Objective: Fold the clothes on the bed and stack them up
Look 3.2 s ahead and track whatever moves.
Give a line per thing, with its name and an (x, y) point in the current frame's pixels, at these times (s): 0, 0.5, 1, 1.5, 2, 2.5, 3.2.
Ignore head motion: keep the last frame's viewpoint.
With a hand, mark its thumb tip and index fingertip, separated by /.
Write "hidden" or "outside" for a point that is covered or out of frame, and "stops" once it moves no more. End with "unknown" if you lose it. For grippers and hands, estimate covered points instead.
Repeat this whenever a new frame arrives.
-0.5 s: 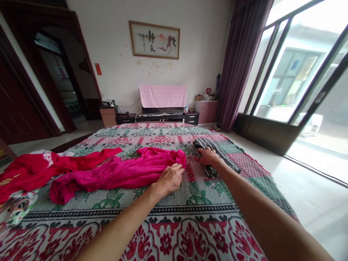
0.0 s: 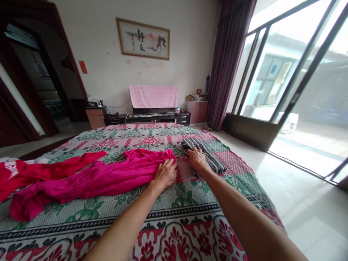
magenta printed T-shirt: (106, 177) (106, 177) (106, 177) (106, 177) (108, 178) (99, 180) (106, 183)
folded dark striped garment: (206, 155) (224, 149) (220, 152) stops
left hand: (176, 169)/(177, 165) (172, 168)/(172, 163) (172, 167)/(172, 163) (172, 168)/(171, 161) (107, 169)/(101, 161) (97, 175)/(101, 174) (95, 174)/(96, 168)
right hand: (192, 156)/(188, 154) (212, 144)/(209, 140) (205, 151)/(204, 149) (194, 153)/(191, 149) (156, 162)/(162, 153) (162, 163)/(156, 159) (173, 155)/(172, 149)

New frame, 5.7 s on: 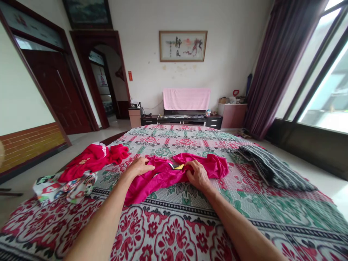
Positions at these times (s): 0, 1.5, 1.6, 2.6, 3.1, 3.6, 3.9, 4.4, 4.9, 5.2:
magenta printed T-shirt: (171, 174) (176, 177) (176, 180) (179, 181) (174, 170) (178, 173) stops
left hand: (153, 167)/(148, 169) (139, 173)/(142, 173) (143, 172)/(143, 172) (153, 168)/(154, 170) (131, 153)/(134, 157) (140, 156)/(136, 147) (142, 161)/(138, 160) (142, 171)/(139, 165) (142, 172)/(143, 172) (144, 199)/(149, 192)
right hand: (189, 170)/(185, 166) (218, 157)/(223, 163) unknown

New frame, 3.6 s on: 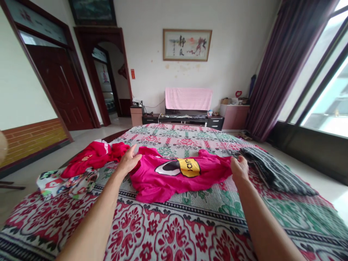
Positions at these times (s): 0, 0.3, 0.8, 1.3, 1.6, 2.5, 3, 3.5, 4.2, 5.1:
left hand: (141, 154)/(138, 145) (144, 160)/(139, 158) (143, 170)/(141, 163) (143, 171)/(144, 171) (145, 197)/(150, 190) (149, 167)/(151, 168) (139, 165)/(140, 164) (132, 162)/(135, 160) (128, 160)/(128, 160) (126, 160)/(126, 159)
right hand: (232, 158)/(236, 155) (223, 163)/(227, 158) (218, 168)/(218, 163) (226, 171)/(222, 166) (224, 179)/(217, 178) (237, 168)/(232, 164) (229, 169)/(225, 165) (167, 195)/(164, 182) (170, 185)/(165, 183) (174, 183)/(168, 184)

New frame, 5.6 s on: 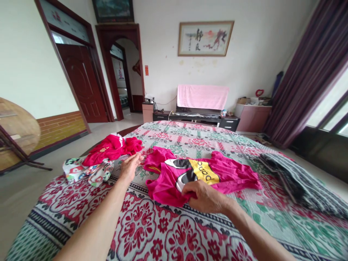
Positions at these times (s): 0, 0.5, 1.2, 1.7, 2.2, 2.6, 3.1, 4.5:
left hand: (140, 155)/(140, 154) (148, 160)/(147, 157) (137, 162)/(141, 158) (134, 162)/(139, 157) (136, 164)/(142, 160) (136, 165)/(143, 155) (137, 163)/(143, 158) (147, 156)/(152, 156)
right hand: (192, 200)/(185, 202) (185, 207)/(181, 202) (189, 205)/(186, 209) (192, 211)/(187, 213) unknown

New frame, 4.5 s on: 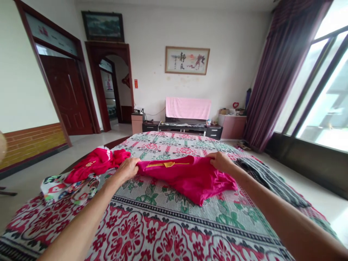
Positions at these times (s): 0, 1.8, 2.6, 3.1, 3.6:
magenta printed T-shirt: (188, 176) (169, 125) (191, 169) (189, 179) (189, 174)
left hand: (136, 167)/(141, 167) (117, 102)/(116, 95) (196, 215)/(197, 216) (150, 165)/(148, 158) (151, 160)/(152, 159)
right hand: (213, 161)/(205, 160) (208, 102)/(210, 100) (235, 159)/(231, 157) (207, 211)/(200, 201) (199, 217)/(187, 211)

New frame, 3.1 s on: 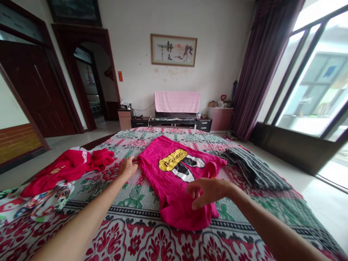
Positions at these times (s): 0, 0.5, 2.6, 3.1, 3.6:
magenta printed T-shirt: (179, 174) (178, 170) (167, 173) (167, 174) (168, 167)
left hand: (136, 164)/(134, 157) (137, 158)/(139, 158) (106, 188)/(103, 188) (102, 191)/(102, 191) (112, 160)/(114, 155)
right hand: (196, 209)/(189, 198) (188, 216)/(176, 210) (208, 180)/(206, 175) (202, 180)/(202, 184) (215, 155)/(213, 159)

